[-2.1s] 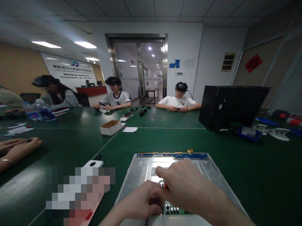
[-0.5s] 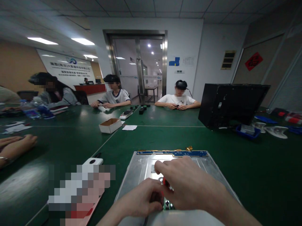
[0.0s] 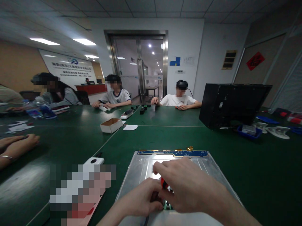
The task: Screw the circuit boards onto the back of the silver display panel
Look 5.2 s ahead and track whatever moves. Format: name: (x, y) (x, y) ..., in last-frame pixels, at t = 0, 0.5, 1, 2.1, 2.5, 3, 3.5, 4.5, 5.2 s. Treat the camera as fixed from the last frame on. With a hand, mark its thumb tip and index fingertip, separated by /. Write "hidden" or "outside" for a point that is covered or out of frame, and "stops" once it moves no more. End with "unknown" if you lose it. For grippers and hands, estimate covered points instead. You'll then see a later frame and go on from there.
right hand: (161, 192)/(158, 180) (161, 194)/(163, 185) (161, 187)/(163, 185) (162, 186)/(163, 184) (162, 188)/(163, 185) (162, 190)/(162, 186) (163, 189)/(162, 186) (167, 200)/(162, 187) (163, 192)/(162, 184)

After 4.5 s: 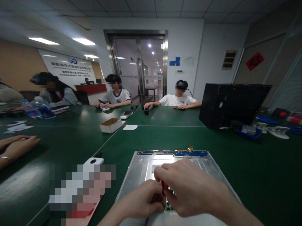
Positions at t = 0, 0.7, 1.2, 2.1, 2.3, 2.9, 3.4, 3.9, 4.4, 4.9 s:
orange and black screwdriver: (164, 187) (163, 185) (166, 180) (192, 151) (192, 149) (192, 152) (192, 151) (194, 151) (198, 154) (207, 148)
left hand: (161, 210)/(165, 206) (163, 211)/(168, 204) (159, 212)/(167, 205) (156, 173)/(158, 173) (163, 170)/(163, 168) (161, 167)/(161, 170) (182, 172)/(188, 174) (192, 181)/(192, 180) stops
right hand: (168, 201)/(163, 188) (164, 193)/(163, 184) (166, 185)/(166, 182) (193, 152)/(193, 151) (196, 154)/(194, 155) (196, 156)/(194, 157) (196, 155)/(194, 156) (198, 156)/(195, 155) (197, 155)/(197, 155) (209, 146)/(208, 144)

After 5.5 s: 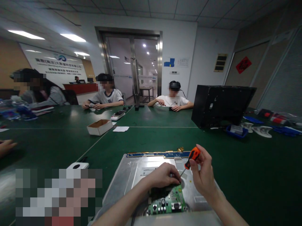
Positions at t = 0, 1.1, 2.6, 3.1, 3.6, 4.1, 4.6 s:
orange and black screwdriver: (191, 160) (186, 161) stops
right hand: (191, 158)/(194, 145) (184, 163)/(185, 150) stops

